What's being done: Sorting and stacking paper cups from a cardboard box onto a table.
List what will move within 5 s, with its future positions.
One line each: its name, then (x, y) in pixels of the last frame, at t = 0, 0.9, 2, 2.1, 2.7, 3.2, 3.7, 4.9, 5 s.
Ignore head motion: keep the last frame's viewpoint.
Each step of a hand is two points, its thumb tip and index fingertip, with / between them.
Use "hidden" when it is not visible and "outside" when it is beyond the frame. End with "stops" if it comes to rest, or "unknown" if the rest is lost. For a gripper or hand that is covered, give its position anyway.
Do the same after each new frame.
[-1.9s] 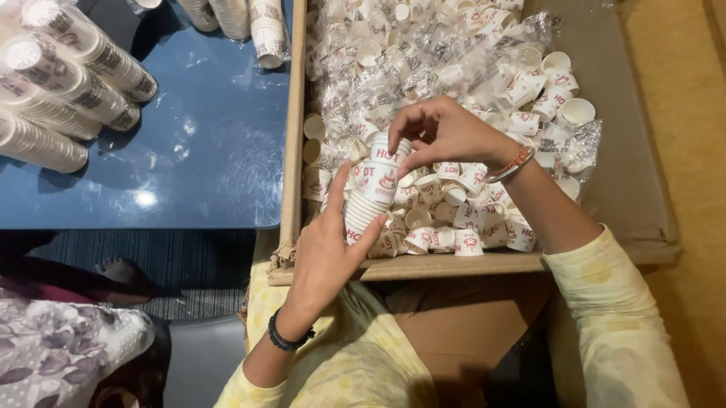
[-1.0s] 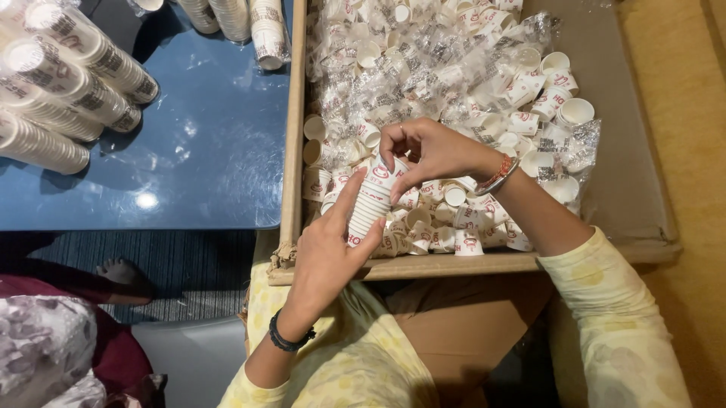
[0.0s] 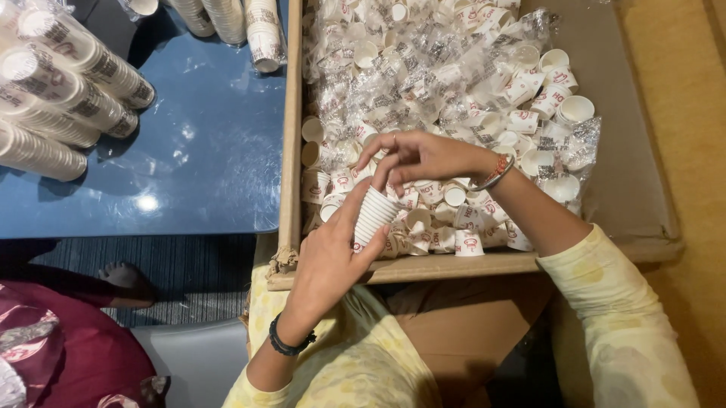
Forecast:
few nested white paper cups: hidden hidden hidden hidden hidden (413, 193) (401, 165) (400, 182) (401, 181)
left hand: (386, 230)/(363, 177) (394, 232)/(368, 185) (385, 232)/(365, 183) (384, 236)/(365, 192) (378, 241)/(357, 188) (378, 240)/(362, 191) (378, 235)/(356, 169) (382, 233)/(368, 162) (380, 237)/(374, 169)
right hand: (388, 192)/(359, 173) (419, 183)/(418, 175) (409, 198)/(407, 198) (389, 156)/(389, 161) (443, 221)/(419, 204) (418, 197)/(398, 190) (398, 157)/(391, 149) (394, 165)/(386, 163) (393, 169)/(386, 167)

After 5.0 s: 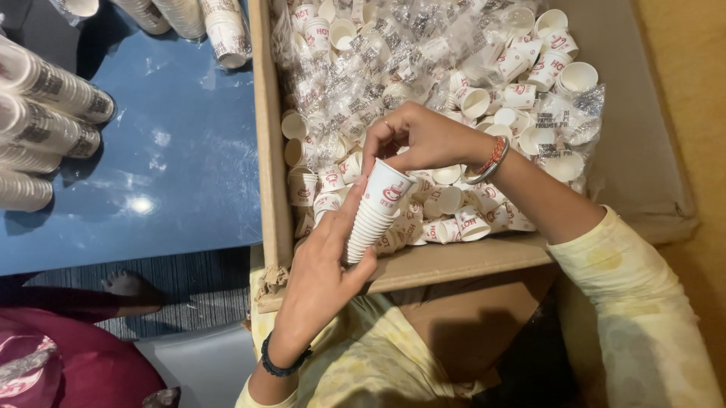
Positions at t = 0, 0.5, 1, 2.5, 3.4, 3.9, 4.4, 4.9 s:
tall stack of white paper cups: (368, 227) (362, 226) (344, 221) (366, 223) (381, 226) (373, 224) (375, 218) (378, 219)
few nested white paper cups: (388, 187) (372, 197) hidden hidden hidden hidden hidden hidden
white paper cup with red print: hidden hidden hidden hidden (432, 134) (419, 172) (397, 193) hidden
left hand: (369, 252)/(356, 179) (368, 248)/(344, 174) (356, 245)/(329, 184) (366, 257)/(315, 179) (379, 264)/(351, 194) (371, 260)/(341, 194) (365, 254)/(349, 194) (364, 258)/(348, 198)
right hand: (378, 175)/(370, 173) (365, 183)/(344, 174) (373, 170)/(363, 159) (402, 174)/(360, 183) (440, 136)/(440, 137) (413, 152)/(389, 144) (400, 195)/(341, 126) (461, 184)/(449, 169)

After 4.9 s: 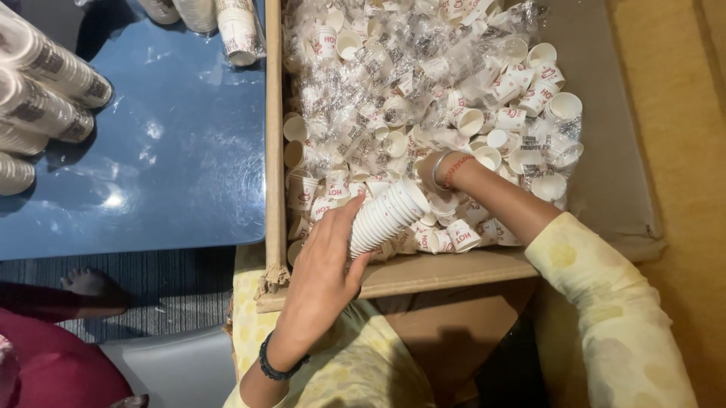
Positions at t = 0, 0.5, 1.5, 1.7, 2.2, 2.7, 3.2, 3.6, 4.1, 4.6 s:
tall stack of white paper cups: (383, 219) (385, 219) (423, 262) (475, 258) (533, 177) (548, 196) (555, 201) (544, 205) (437, 281) (425, 312)
clear plastic sleeve: hidden hidden hidden hidden (369, 77) (395, 131) (395, 260) (429, 205) (418, 200) (374, 191)
left hand: (367, 256)/(357, 196) (369, 256)/(357, 194) (388, 280)/(414, 228) (437, 252)/(477, 227) (359, 135)/(374, 97) (393, 163)/(350, 149) (418, 260)/(369, 271) (378, 245)/(390, 234) (364, 214)/(346, 213) (353, 209)/(356, 197)
right hand: (453, 196)/(443, 181) (434, 167)/(416, 166) (448, 262)/(436, 205) (518, 261)/(442, 203) (584, 190)/(525, 154) (596, 226)/(545, 170) (603, 242)/(554, 184) (592, 242)/(549, 187) (511, 278)/(454, 232) (466, 329)/(425, 282)

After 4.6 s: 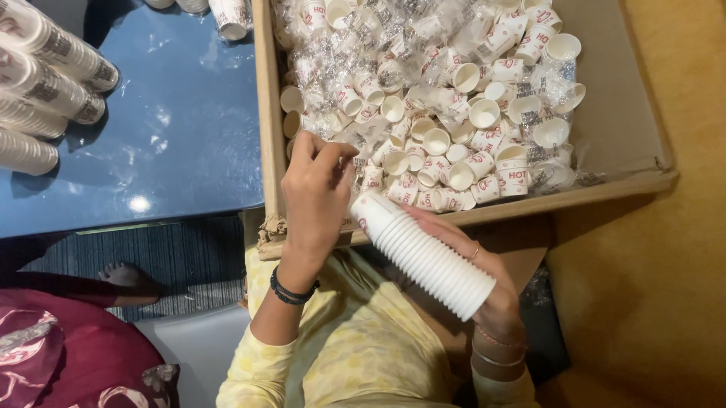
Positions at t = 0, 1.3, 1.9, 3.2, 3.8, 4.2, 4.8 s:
tall stack of white paper cups: (422, 254) (403, 250) (420, 243) (420, 218) (423, 178) (406, 175) (418, 204)
clear plastic sleeve: (365, 142) (385, 119) (384, 116) (413, 105) (407, 144) (406, 175) (421, 206)
left hand: (347, 163)/(348, 149) (349, 166)/(351, 142) (362, 169)/(357, 143) (372, 178)/(370, 165) (422, 235)/(418, 224) (439, 255)/(438, 247) (412, 205)/(393, 158)
right hand: (463, 266)/(420, 226) (433, 275)/(405, 237) (482, 243)/(433, 207) (422, 252)/(430, 188) (443, 211)/(459, 188) (432, 190)/(460, 136) (446, 210)/(450, 202)

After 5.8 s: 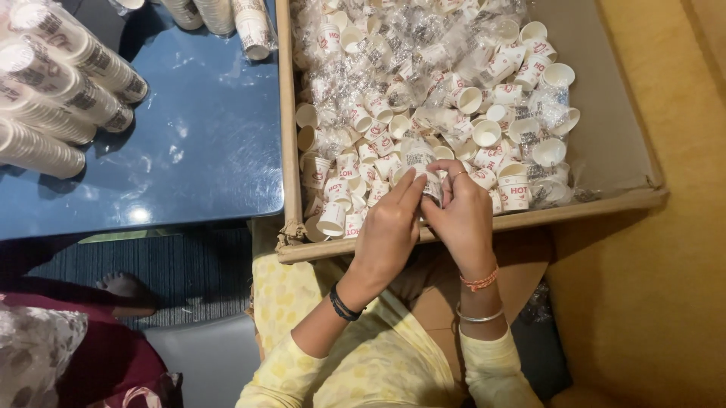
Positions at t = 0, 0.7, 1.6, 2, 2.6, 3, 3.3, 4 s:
tall stack of white paper cups: (422, 176) (376, 143) (45, 135) (49, 125) stops
clear plastic sleeve: (422, 172) (376, 143) (45, 135) (49, 125) stops
left hand: (409, 207)/(418, 176) (392, 173)/(343, 139) (102, 154)/(91, 175) (120, 149)/(113, 152) (392, 228)/(373, 225) (397, 232)/(372, 239) (382, 231)/(362, 224) (392, 227)/(368, 230)
right hand: (427, 196)/(433, 169) (406, 205)/(426, 154) (390, 201)/(390, 183) (393, 199)/(392, 186) (401, 131)/(406, 126) (306, 111)/(304, 106) (324, 151)/(327, 141) (421, 155)/(403, 150)

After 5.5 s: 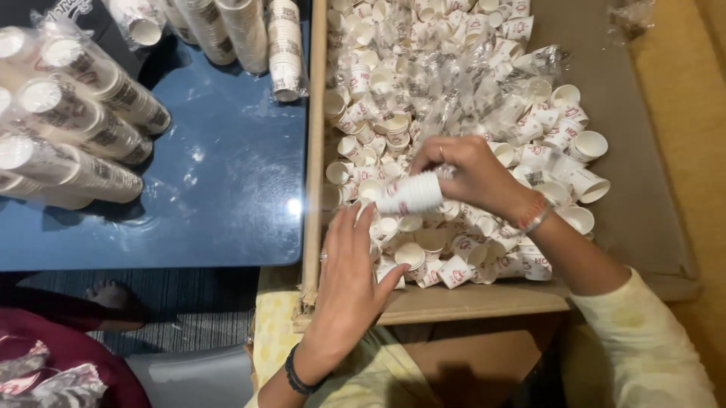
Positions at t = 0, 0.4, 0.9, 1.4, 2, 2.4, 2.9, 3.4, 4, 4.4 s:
short stack of white paper cups: (410, 194) (449, 215) (431, 221) (449, 205) (440, 208) (436, 216) (436, 216) (448, 210) (434, 215) (419, 232)
left hand: (402, 267)/(367, 204) (411, 253)/(398, 212) (401, 255)/(384, 200) (398, 259)/(396, 211) (398, 261)/(382, 192) (401, 260)/(382, 193) (401, 263)/(385, 195) (395, 263)/(379, 197) (386, 264)/(402, 208) (390, 263)/(399, 212)
right hand: (420, 175)/(419, 168) (460, 205)/(446, 199) (443, 208)/(419, 205) (456, 193)/(445, 186) (445, 194)/(433, 190) (442, 199)/(425, 200) (450, 192)/(434, 195) (450, 190)/(435, 193) (439, 208)/(422, 205) (422, 222)/(406, 217)

